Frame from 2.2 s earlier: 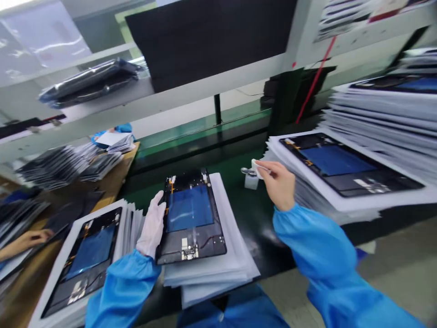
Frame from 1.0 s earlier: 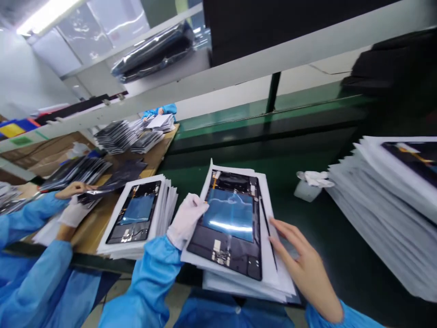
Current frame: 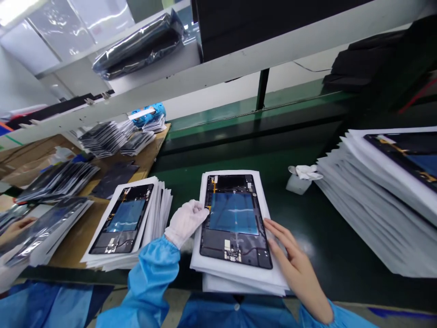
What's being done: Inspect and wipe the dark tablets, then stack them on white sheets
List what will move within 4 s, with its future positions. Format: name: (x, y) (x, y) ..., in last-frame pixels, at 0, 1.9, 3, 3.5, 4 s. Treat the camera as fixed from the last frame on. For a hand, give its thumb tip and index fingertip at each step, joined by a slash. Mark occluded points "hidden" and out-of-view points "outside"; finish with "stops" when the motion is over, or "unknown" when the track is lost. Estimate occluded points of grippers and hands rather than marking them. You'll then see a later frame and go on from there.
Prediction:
right hand: (271, 240)/(263, 225) (263, 243)/(267, 221) (271, 228)/(271, 234) stops

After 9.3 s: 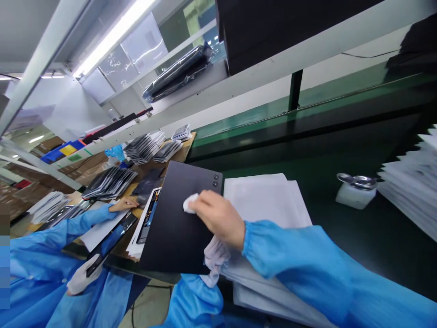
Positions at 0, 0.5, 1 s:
small white wiping cloth: (190, 203) (215, 207) (360, 169)
right hand: (198, 197)/(192, 198) (228, 209)/(221, 209) (377, 172)/(369, 170)

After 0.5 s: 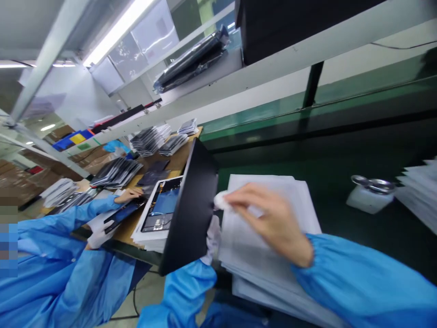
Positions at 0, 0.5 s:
small white wiping cloth: (221, 200) (376, 172)
right hand: (235, 204)/(228, 203) (395, 175)/(386, 173)

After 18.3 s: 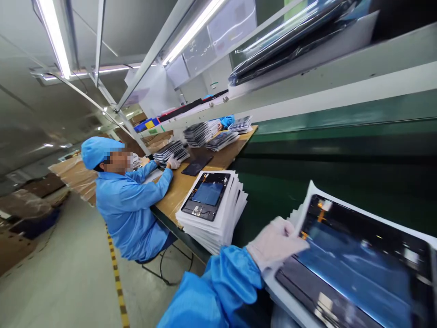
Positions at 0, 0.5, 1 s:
dark tablet with blue inner panel: (358, 269) (207, 192) (208, 190)
white foam sheet: (355, 269) (206, 195) (208, 193)
left hand: (302, 242)/(285, 236) (192, 184)/(190, 183) (299, 246)/(293, 248)

